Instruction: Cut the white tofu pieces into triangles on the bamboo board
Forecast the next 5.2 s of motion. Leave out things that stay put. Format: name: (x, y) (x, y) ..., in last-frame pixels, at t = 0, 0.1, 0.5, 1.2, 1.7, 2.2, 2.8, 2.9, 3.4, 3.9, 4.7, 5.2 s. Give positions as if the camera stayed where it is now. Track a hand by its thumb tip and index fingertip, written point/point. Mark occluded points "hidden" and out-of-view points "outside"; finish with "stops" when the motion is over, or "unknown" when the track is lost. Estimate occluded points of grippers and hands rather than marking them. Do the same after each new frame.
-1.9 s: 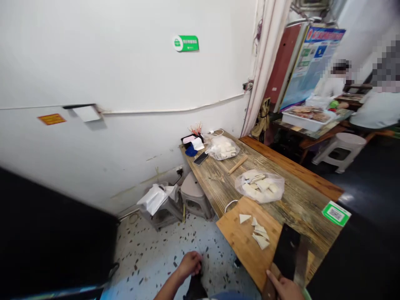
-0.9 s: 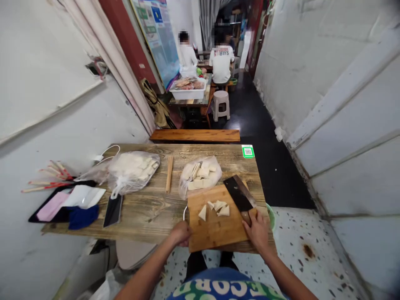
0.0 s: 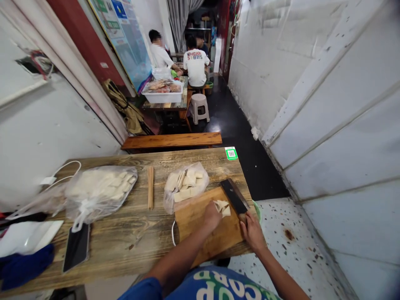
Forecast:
dark cleaver: (236, 200) (236, 199) (236, 198) (238, 218) (210, 235) (207, 240) (221, 231) (223, 234) (218, 231) (211, 235) stops
white tofu slice: hidden hidden hidden (181, 198) (194, 229) (198, 226) (200, 222) (200, 221) (202, 220) (201, 223) (200, 223) (203, 220)
left hand: (221, 214)/(219, 207) (225, 210)/(222, 204) (191, 194)/(191, 191) (181, 197)/(182, 195) (191, 229)/(193, 226) (188, 234)/(191, 229) unknown
right hand: (243, 222)/(245, 214) (243, 222)/(246, 214) (244, 220)/(245, 212) (237, 239)/(237, 237) (223, 254)/(222, 257) (223, 259)/(221, 258) (233, 255)/(232, 255) (235, 256)/(234, 255) (230, 255)/(228, 256) (223, 258)/(221, 258) (221, 258)/(219, 258) (222, 258)/(219, 255)

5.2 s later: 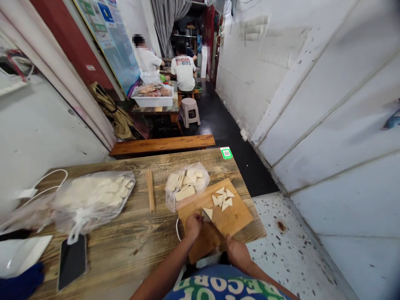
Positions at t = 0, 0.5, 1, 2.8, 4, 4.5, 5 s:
dark cleaver: (216, 228) (236, 210) (220, 229) (207, 235) (217, 226) (213, 230) (211, 233)
white tofu slice: (208, 215) (217, 211) stops
white tofu slice: hidden hidden hidden (191, 228) (200, 220) (199, 223) (199, 224)
left hand: (201, 217)/(202, 220) (212, 216)/(215, 216) (183, 195)/(182, 194) (187, 244)/(191, 238) (200, 229)/(199, 218) (196, 230)/(200, 227) (196, 231)/(200, 230)
right hand: (230, 245)/(227, 244) (247, 227)/(246, 225) (233, 242)/(231, 244) (224, 242)/(224, 244) (231, 240)/(231, 243) (227, 245)/(227, 247) (226, 247)/(225, 249)

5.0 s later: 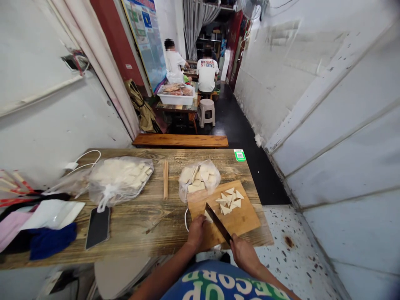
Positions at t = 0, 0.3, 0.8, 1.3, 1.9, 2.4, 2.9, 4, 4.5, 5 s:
dark cleaver: (219, 225) (219, 224) (218, 224) (238, 207) (222, 225) (223, 224) (224, 225) hidden (211, 222) (230, 224)
white tofu slice: (208, 216) (208, 216) (209, 212) (216, 205) stops
white tofu slice: hidden hidden hidden hidden hidden hidden (195, 175) (202, 213) (201, 212) (205, 207)
left hand: (205, 221)/(209, 221) (205, 221)/(208, 221) (206, 221)/(208, 212) (205, 208)/(207, 203) (196, 182)/(197, 179) (197, 185)/(197, 185) (196, 176)/(195, 177) (198, 229)/(201, 224) (198, 228)/(200, 224) (203, 212)/(205, 208)
right hand: (233, 241)/(231, 243) (232, 242)/(231, 243) (233, 240)/(231, 241) (249, 224)/(248, 224) (236, 241)/(234, 243) stops

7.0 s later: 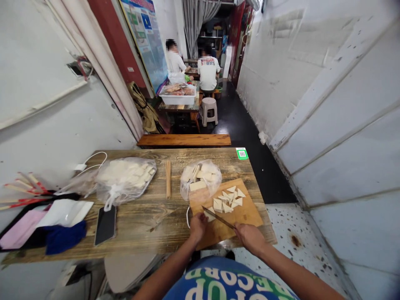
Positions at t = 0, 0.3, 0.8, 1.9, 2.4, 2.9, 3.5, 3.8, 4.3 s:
dark cleaver: (221, 219) (220, 218) (219, 217) (221, 218) (220, 217) (233, 211) (233, 224) (237, 226) (222, 228)
right hand: (236, 229)/(237, 232) (236, 226)/(239, 230) (236, 224)/(238, 227) (238, 225)/(236, 226) (235, 224)/(237, 226) (247, 226)/(247, 228) (244, 243)/(242, 242) (248, 246)/(246, 249) (239, 241)/(238, 244)

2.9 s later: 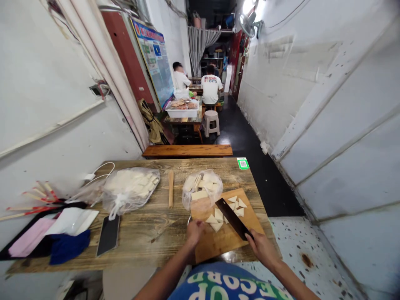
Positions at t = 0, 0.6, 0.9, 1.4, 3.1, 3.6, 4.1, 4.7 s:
dark cleaver: (234, 220) (234, 234) (238, 236) (223, 238) (222, 252) (230, 239) (236, 240) (234, 242)
white tofu slice: hidden hidden hidden (204, 181) (210, 239) (207, 236) (214, 234) (212, 233)
left hand: (200, 220)/(201, 220) (202, 184)/(204, 185) (204, 182)/(205, 181) (206, 181)/(205, 182) (209, 251)/(205, 240) (204, 246)/(200, 238) (214, 248)/(216, 226) (211, 241)/(213, 230)
right hand: (247, 235)/(248, 238) (246, 253)/(243, 254) (250, 257)/(248, 260) (240, 251)/(240, 255) (238, 263)/(237, 263) (245, 256)/(245, 258) (251, 258)/(250, 260) (250, 261)/(249, 264)

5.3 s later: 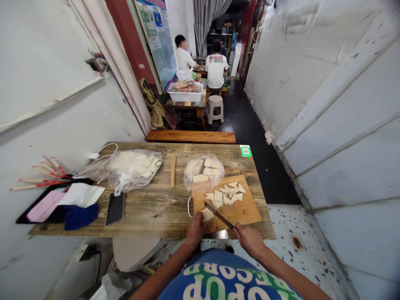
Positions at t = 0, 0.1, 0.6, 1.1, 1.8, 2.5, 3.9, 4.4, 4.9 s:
dark cleaver: (221, 217) (221, 218) (218, 217) (219, 216) (217, 220) (217, 217) (231, 203) (229, 218) (230, 216)
white tofu slice: (208, 214) (208, 214) (207, 215) (207, 215) (207, 213) (207, 214) (208, 200) stops
left hand: (204, 222)/(204, 215) (204, 222)/(204, 214) (205, 225)/(207, 220) (208, 221)/(207, 216) (207, 224)/(209, 220) (207, 224)/(209, 220) (202, 209)/(207, 201) unknown
right hand: (236, 230)/(237, 233) (235, 230)/(237, 233) (233, 229)/(234, 231) (233, 228)/(235, 231) (232, 228)/(235, 231) (233, 222)/(236, 224) (243, 215)/(243, 217) (240, 235)/(238, 237) (243, 234)/(240, 237)

